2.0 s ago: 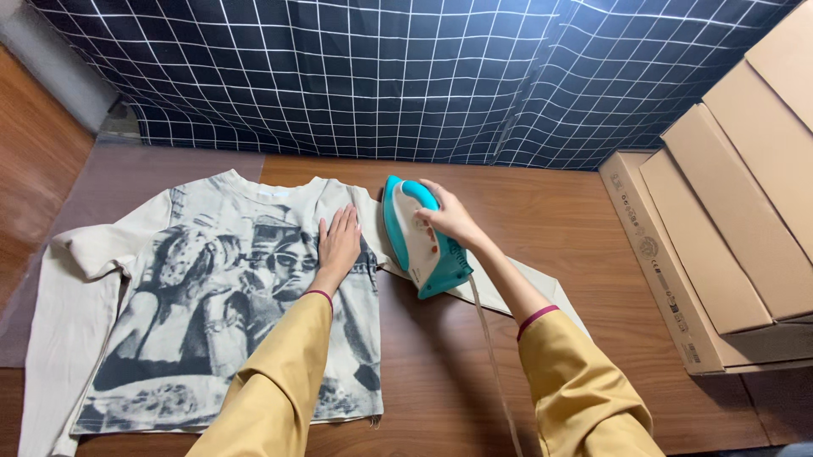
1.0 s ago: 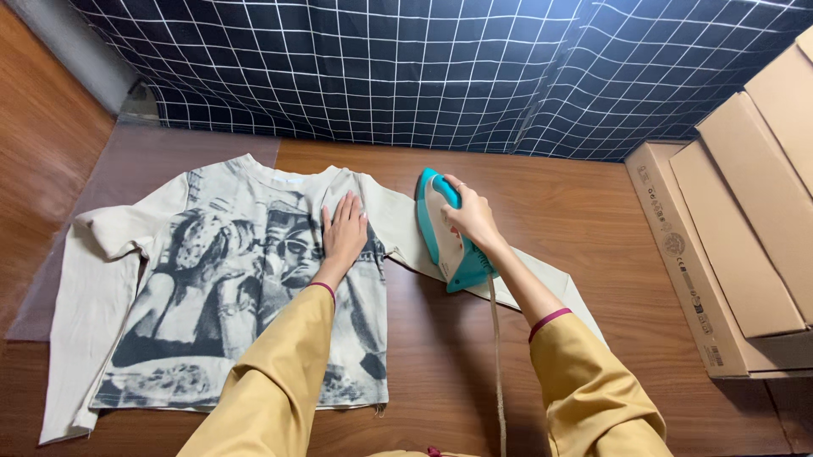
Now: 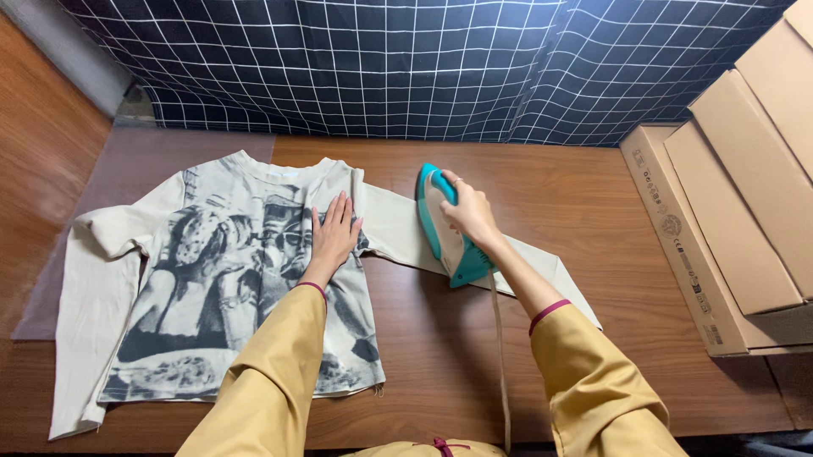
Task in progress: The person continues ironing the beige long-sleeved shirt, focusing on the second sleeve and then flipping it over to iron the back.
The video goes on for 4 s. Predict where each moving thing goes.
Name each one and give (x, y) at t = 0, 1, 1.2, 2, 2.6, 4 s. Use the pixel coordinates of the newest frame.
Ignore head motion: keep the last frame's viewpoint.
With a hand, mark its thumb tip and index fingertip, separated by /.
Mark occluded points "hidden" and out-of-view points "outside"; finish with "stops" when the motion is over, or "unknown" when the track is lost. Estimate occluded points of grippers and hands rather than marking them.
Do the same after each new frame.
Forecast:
teal and white steam iron: (450, 227) (449, 231) (468, 234) (580, 174) (614, 137) (419, 231)
beige printed long-sleeved shirt: (248, 278) (248, 278) (248, 278) (292, 262) (286, 255) (261, 275)
left hand: (362, 217)/(351, 200) (359, 217)/(349, 199) (382, 212)/(371, 189) (527, 244)/(522, 221) (591, 269)/(591, 261) (380, 212)/(370, 194)
right hand: (443, 204)/(443, 173) (451, 206)/(456, 177) (468, 209)/(474, 178) (588, 181)/(610, 167) (622, 149)/(647, 132) (411, 206)/(412, 175)

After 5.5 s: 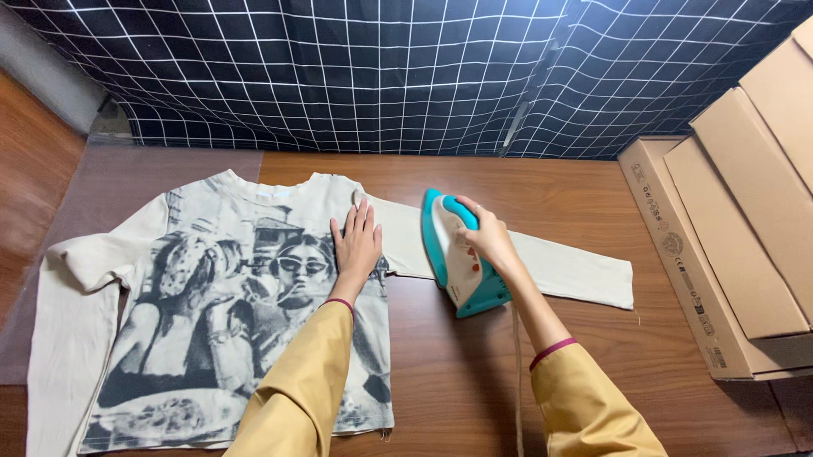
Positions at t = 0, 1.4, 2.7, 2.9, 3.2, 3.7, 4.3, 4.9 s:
teal and white steam iron: (461, 254) (495, 264) (563, 288) (580, 289) (527, 284) (549, 275) (538, 281) (579, 284)
left hand: (379, 226)/(371, 209) (378, 226)/(373, 208) (429, 241)/(422, 220) (429, 243)/(423, 222) (464, 245)/(463, 226) (468, 248)/(466, 229) (475, 247)/(476, 228) (478, 247)/(478, 228)
right hand: (454, 233)/(456, 195) (483, 243)/(487, 208) (570, 260)/(580, 236) (593, 259)/(610, 238) (538, 248)/(559, 233) (572, 240)/(597, 232) (562, 249)/(587, 239) (614, 248)/(640, 248)

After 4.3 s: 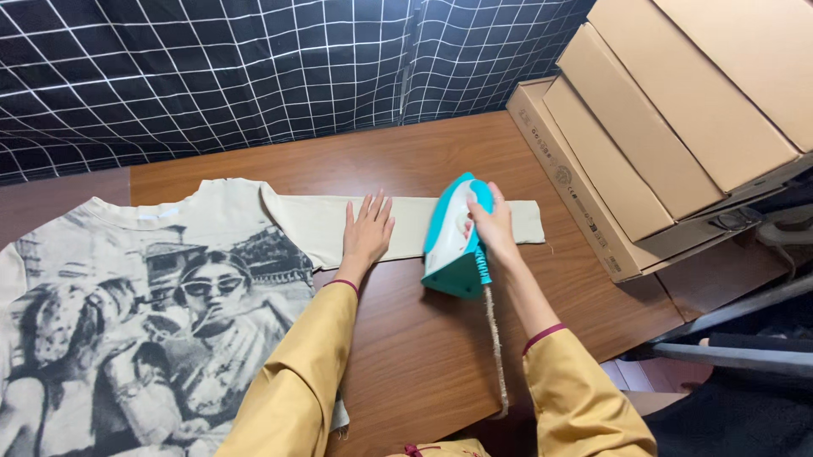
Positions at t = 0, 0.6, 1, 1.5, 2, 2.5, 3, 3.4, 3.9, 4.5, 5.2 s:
teal and white steam iron: (457, 237) (495, 230) (484, 230) (481, 231) (502, 226) (452, 240) (495, 237) (470, 247) (372, 250) (487, 236) (426, 245)
left hand: (393, 219)/(390, 201) (395, 219)/(392, 200) (401, 216)/(397, 196) (404, 217)/(401, 199) (402, 217)/(399, 199) (374, 219)/(364, 201) (373, 219)/(364, 200) (367, 215)/(359, 198) (304, 229)/(290, 211) (299, 230)/(288, 212) (279, 229)/(264, 212)
right hand: (471, 202)/(491, 187) (516, 190)/(537, 184) (499, 191)/(522, 183) (502, 188)/(529, 191) (530, 182)/(552, 180) (472, 201)/(496, 194) (518, 196)/(551, 202) (490, 204)/(508, 193) (363, 219)/(367, 193) (486, 205)/(498, 185) (423, 217)/(426, 190)

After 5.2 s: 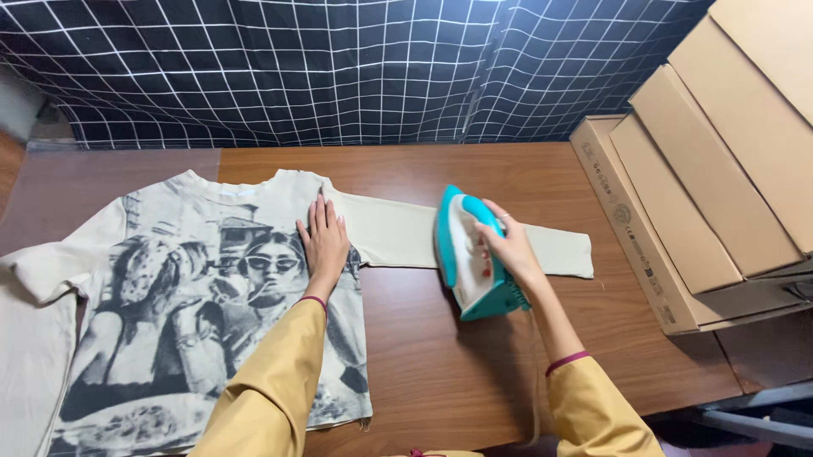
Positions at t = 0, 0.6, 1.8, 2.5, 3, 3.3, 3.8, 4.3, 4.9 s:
teal and white steam iron: (475, 254) (391, 237) (369, 217) (423, 215) (390, 230) (411, 229) (388, 244) (423, 230) (381, 250)
right hand: (477, 227)/(483, 202) (380, 211)/(375, 187) (358, 185)/(359, 161) (405, 195)/(406, 171) (379, 201)/(382, 175) (399, 199)/(403, 172) (377, 210)/(383, 184) (417, 199)/(422, 174) (370, 218)/(380, 195)

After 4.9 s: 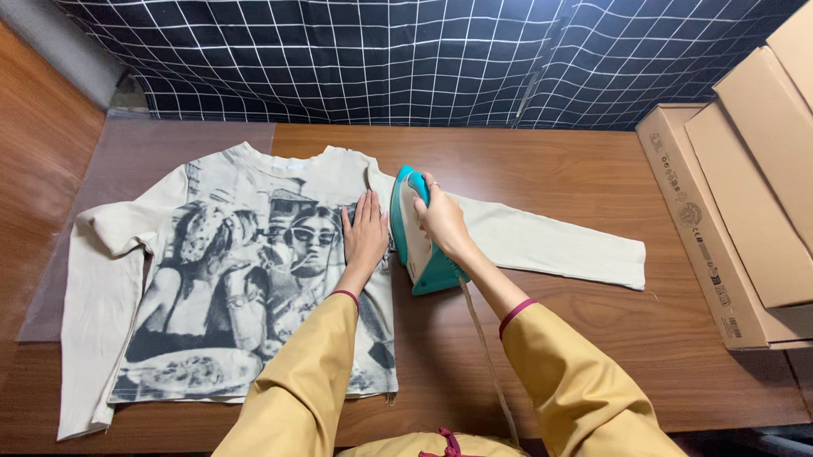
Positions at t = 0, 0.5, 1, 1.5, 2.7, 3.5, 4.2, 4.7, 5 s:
teal and white steam iron: (423, 232) (450, 232) (496, 238) (492, 241) (577, 258) (591, 269) (640, 290) (618, 285) (617, 281)
left hand: (387, 214)/(376, 193) (387, 213)/(375, 193) (404, 211)/(395, 187) (429, 218)/(424, 200) (468, 218)/(461, 198) (500, 227)/(497, 208) (520, 244)/(517, 223) stops
right hand: (415, 199)/(427, 177) (448, 203)/(456, 181) (482, 206)/(490, 178) (488, 210)/(496, 185) (583, 223)/(596, 201) (593, 235)/(609, 212) (663, 251)/(684, 240) (631, 253)/(650, 236) (628, 248)/(645, 231)

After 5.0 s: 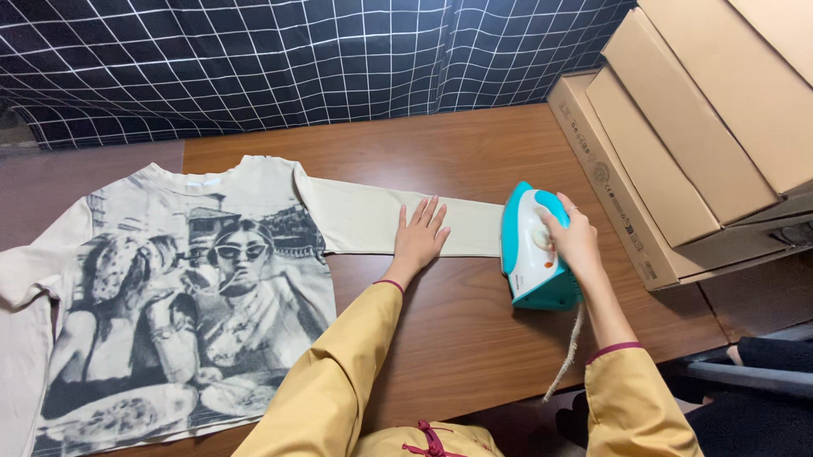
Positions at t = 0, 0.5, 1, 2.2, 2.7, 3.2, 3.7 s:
teal and white steam iron: (537, 248) (576, 244) (418, 223) (502, 221) (526, 117) (530, 119) (546, 146)
left hand: (449, 228)/(444, 209) (450, 229)/(447, 210) (327, 210)/(319, 194) (327, 216)/(320, 199) stops
right hand: (540, 215)/(555, 197) (586, 205)/(603, 189) (410, 197)/(417, 167) (490, 191)/(528, 172) (541, 130)/(556, 138) (535, 138)/(549, 145) (534, 177)/(552, 188)

